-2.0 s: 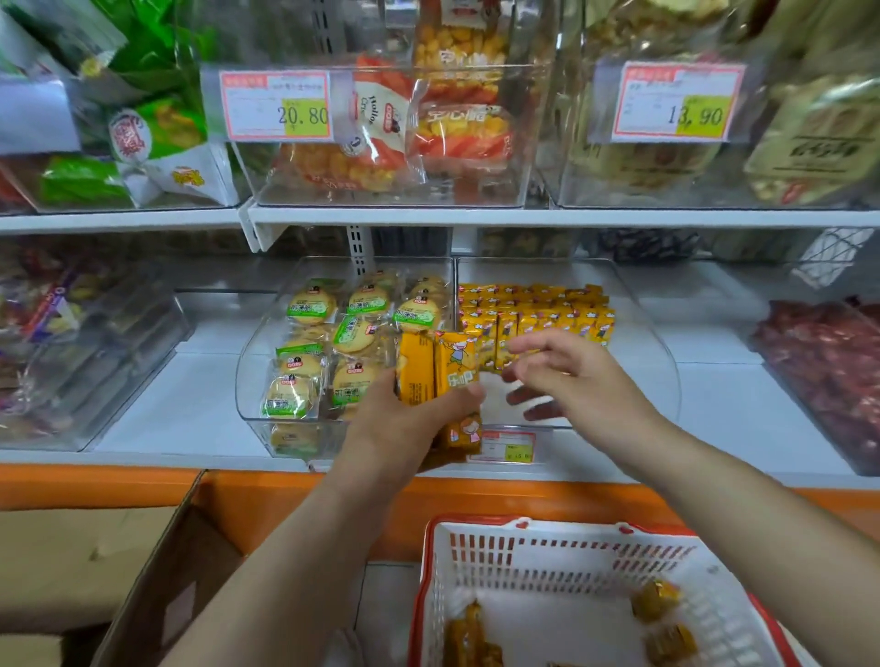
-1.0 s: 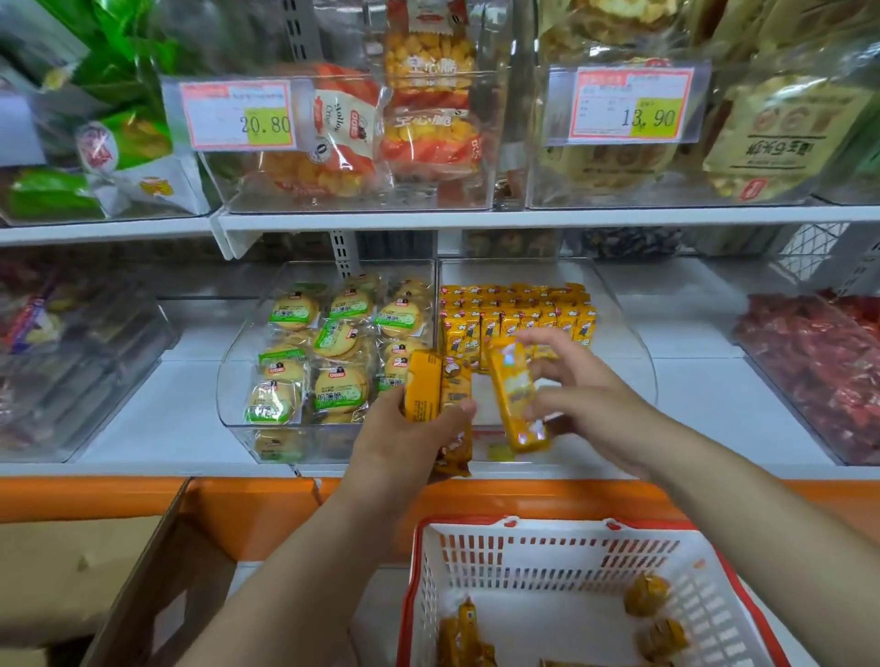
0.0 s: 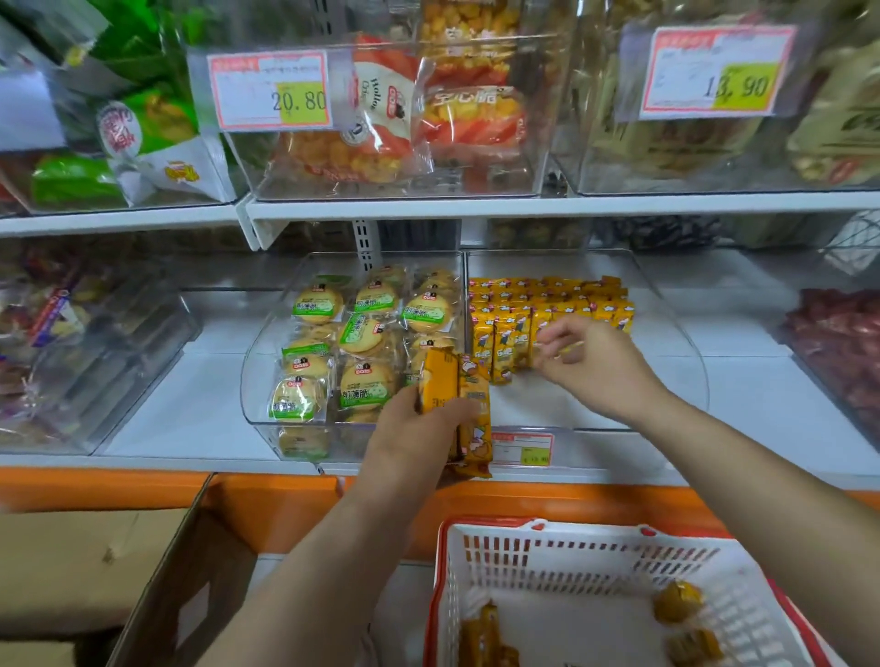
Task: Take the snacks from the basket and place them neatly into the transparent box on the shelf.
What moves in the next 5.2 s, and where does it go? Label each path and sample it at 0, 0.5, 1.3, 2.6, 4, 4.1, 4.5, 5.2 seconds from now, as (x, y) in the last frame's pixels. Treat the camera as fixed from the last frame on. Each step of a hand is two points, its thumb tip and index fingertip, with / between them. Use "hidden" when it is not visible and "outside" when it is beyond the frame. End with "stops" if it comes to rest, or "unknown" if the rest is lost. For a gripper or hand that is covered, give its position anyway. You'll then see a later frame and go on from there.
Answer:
yellow snack packet: (474, 419) (631, 478) (558, 356) (526, 352) stops
yellow snack packet: (439, 385) (593, 443) (474, 376) (628, 444) (544, 350) (548, 350) (571, 364) (571, 364)
left hand: (474, 395)/(468, 392) (632, 472)/(626, 453) (499, 387)/(488, 374) (657, 474)/(626, 429) (511, 420)/(462, 382) (506, 411)/(459, 374) (582, 533)/(563, 501) outside/(484, 633)
right hand: (529, 364)/(536, 347) (617, 431)/(608, 402) (546, 352)/(565, 312) (650, 422)/(657, 414) (548, 342)/(559, 327) (551, 343)/(566, 325) (639, 500)/(642, 486) (659, 660)/(674, 640)

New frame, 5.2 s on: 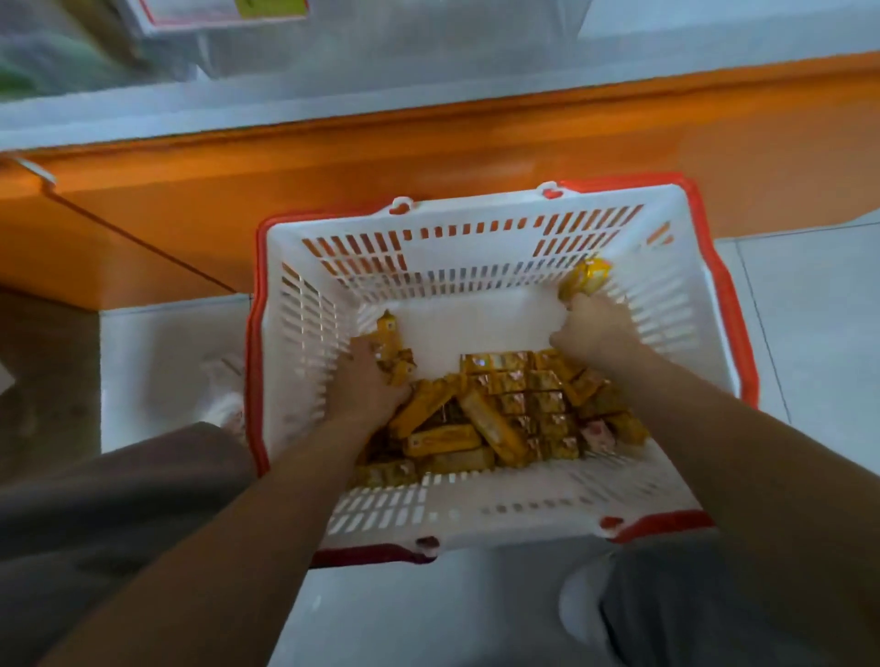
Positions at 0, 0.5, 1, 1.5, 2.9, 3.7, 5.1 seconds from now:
yellow snack packet: hidden hidden hidden (487, 293) hidden hidden outside
yellow snack packet: hidden hidden hidden (468, 321) (438, 24) hidden outside
yellow snack packet: hidden (417, 342) (437, 347) (432, 304) outside hidden outside
yellow snack packet: hidden hidden hidden hidden (220, 308) hidden outside
left hand: (415, 381)/(372, 344) (431, 355)/(390, 330) (448, 356)/(412, 334) (454, 306)/(415, 289) unknown
right hand: (554, 336)/(573, 316) (531, 334)/(520, 323) (477, 371)/(490, 356) (455, 301)/(456, 302) unknown

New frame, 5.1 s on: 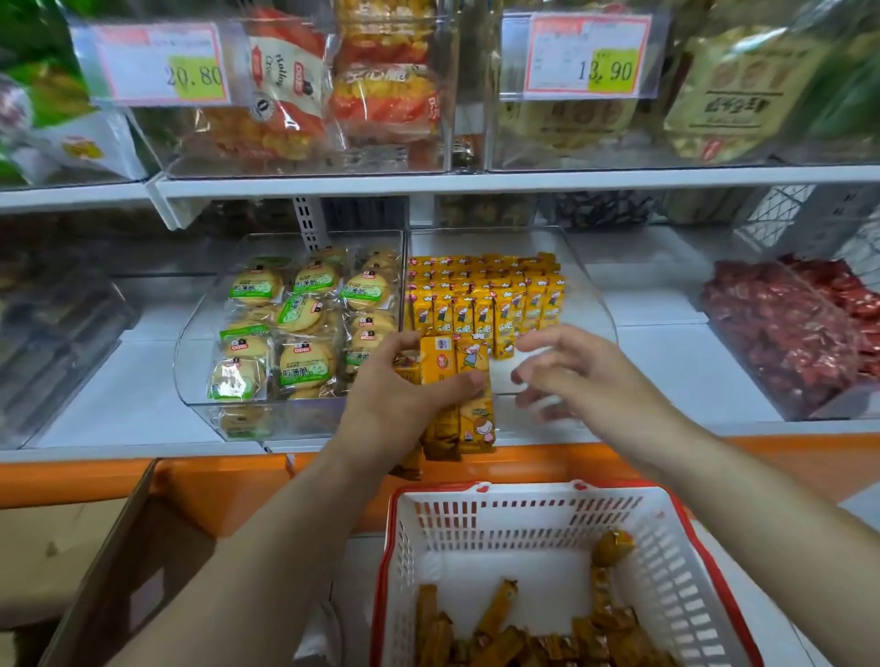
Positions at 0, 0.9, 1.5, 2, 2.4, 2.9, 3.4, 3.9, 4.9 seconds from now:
yellow snack packet: (474, 396) (568, 338) (505, 324) (522, 321) stops
yellow snack packet: hidden hidden hidden (491, 420) (553, 420) (581, 403) (558, 307) (550, 317) (556, 327)
yellow snack packet: (439, 385) (472, 388) (421, 360) (463, 375) (498, 393) (490, 400) (473, 392) (466, 393) (568, 412)
yellow snack packet: (407, 447) (435, 452) (400, 434) (441, 446) (469, 454) (453, 454) (443, 451) (439, 444) (502, 445)
left hand: (483, 379)/(437, 336) (507, 368)/(473, 338) (460, 342)/(432, 317) (498, 365)/(478, 348) (538, 380)/(504, 356) (522, 376)/(489, 356) (505, 368)/(469, 351) (494, 371)/(459, 356) (541, 407)/(530, 374)
right hand: (513, 371)/(513, 344) (566, 342)/(580, 306) (528, 316)/(532, 293) (524, 402)/(521, 376) (555, 448)/(556, 382) (568, 404)/(589, 358) (558, 314)/(555, 275) (555, 307)/(547, 278) (562, 381)/(547, 360)

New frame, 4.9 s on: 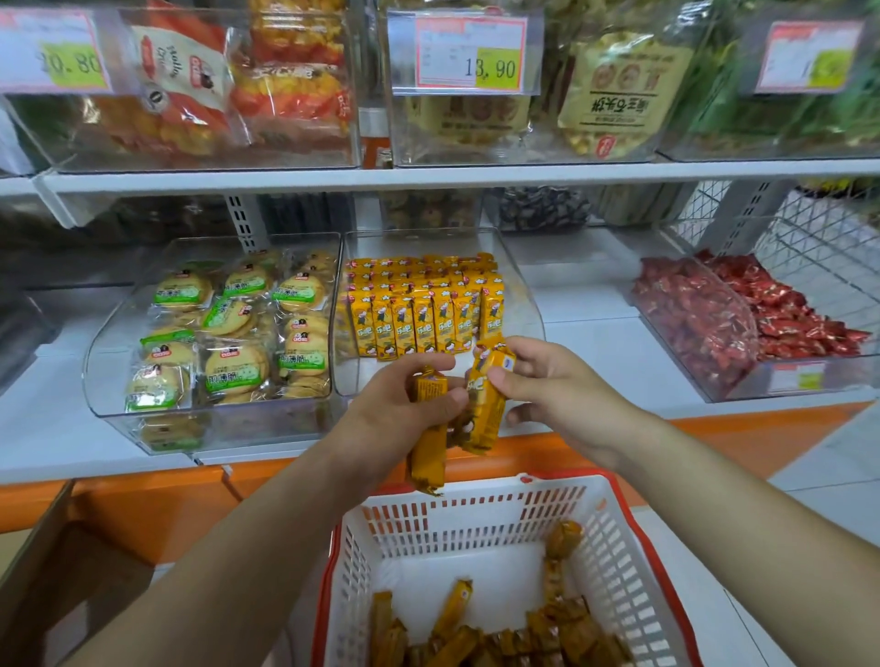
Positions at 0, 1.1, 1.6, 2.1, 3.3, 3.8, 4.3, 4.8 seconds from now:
yellow snack packet: (485, 399) (492, 300) (480, 276) (475, 299) (476, 317) stops
yellow snack packet: (429, 437) (409, 410) (400, 404) (401, 406) (440, 375) (445, 385) (485, 325) (495, 330)
left hand: (465, 397)/(457, 366) (438, 373)/(427, 350) (425, 371)/(418, 351) (430, 367)/(422, 350) (429, 346)/(425, 333) (434, 362)/(419, 336) (422, 371)/(411, 348) (409, 395)/(415, 383)
right hand: (485, 371)/(474, 352) (505, 294)/(496, 267) (477, 268)/(474, 246) (480, 290)/(469, 266) (443, 417)/(470, 377) (447, 387)/(456, 371) (489, 331)/(494, 297) (501, 317)/(494, 308)

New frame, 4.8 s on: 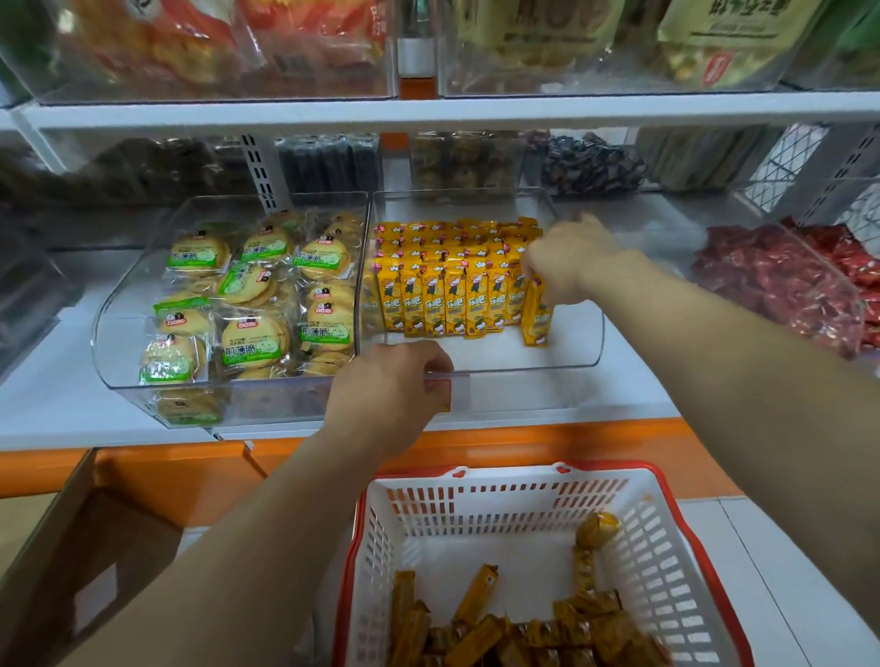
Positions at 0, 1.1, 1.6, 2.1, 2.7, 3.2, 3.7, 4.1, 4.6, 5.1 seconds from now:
yellow snack packet: hidden (584, 555) (573, 538) (539, 566) (615, 525) (654, 434) (516, 276) (510, 308) (516, 316) (516, 316)
yellow snack packet: (476, 595) (476, 595) (476, 595) (495, 571) (542, 557) (538, 436) (412, 358) (408, 360) (472, 383) (568, 385)
yellow snack packet: hidden (476, 643) (462, 562) (479, 554) (516, 500) (480, 402) (370, 323) (367, 330) (428, 351) (502, 402)
left hand: (442, 377)/(449, 364) (497, 622)/(477, 591) (474, 569)/(459, 574) (505, 568)/(479, 556) (571, 546)/(528, 496) (558, 423)/(521, 382) (423, 329)/(402, 311) (413, 332)/(396, 316) (474, 358)/(471, 350) (541, 395)/(546, 393)
right hand: (545, 292)/(538, 281) (572, 571)/(575, 546) (569, 555)/(578, 538) (521, 559)/(527, 565) (596, 482)/(575, 485) (644, 393)/(596, 380) (510, 289)/(511, 252) (530, 291)/(518, 277) (517, 344)/(511, 313) (577, 378)/(567, 314)

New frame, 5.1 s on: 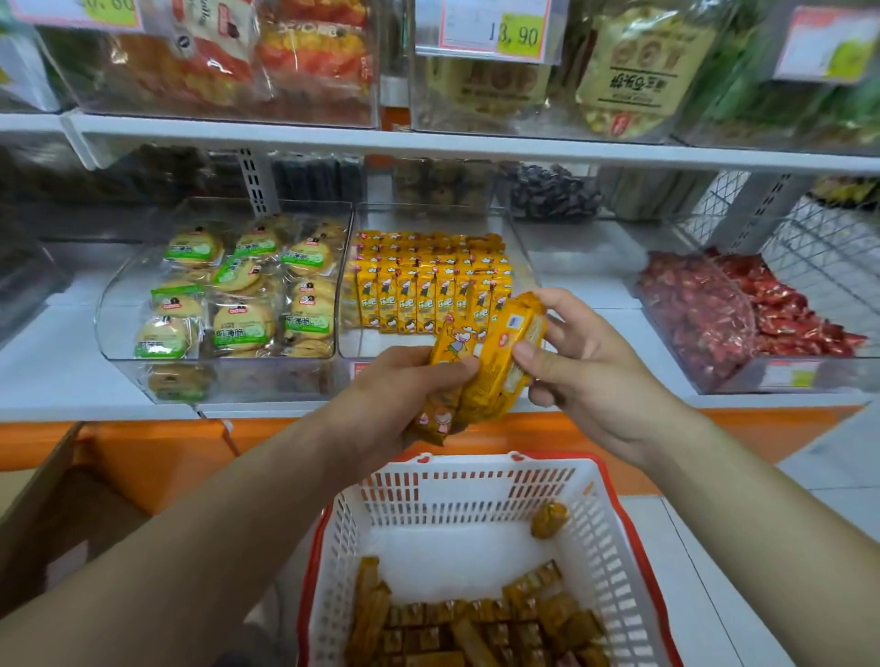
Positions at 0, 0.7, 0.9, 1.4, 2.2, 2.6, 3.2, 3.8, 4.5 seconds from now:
yellow snack packet: (503, 358) (502, 368) (499, 355) (462, 297) (454, 319) (454, 319) (454, 319) (454, 319) hidden
yellow snack packet: (451, 369) (436, 363) (430, 351) (376, 309) (431, 336) (463, 325) (442, 308) (437, 317) hidden
left hand: (482, 364)/(489, 366) (480, 378)/(468, 363) (467, 362)/(458, 361) (393, 314)/(382, 313) (458, 341)/(449, 333) (474, 340)/(459, 320) (404, 354)/(404, 345) (456, 434)/(451, 416) (434, 616)/(433, 588)
right hand: (508, 350)/(506, 303) (523, 332)/(513, 310) (518, 323)/(512, 302) (463, 286)/(459, 265) (453, 309)/(435, 297) (475, 320)/(470, 303) (442, 296)/(440, 273) (492, 357)/(495, 348) (496, 598)/(503, 592)

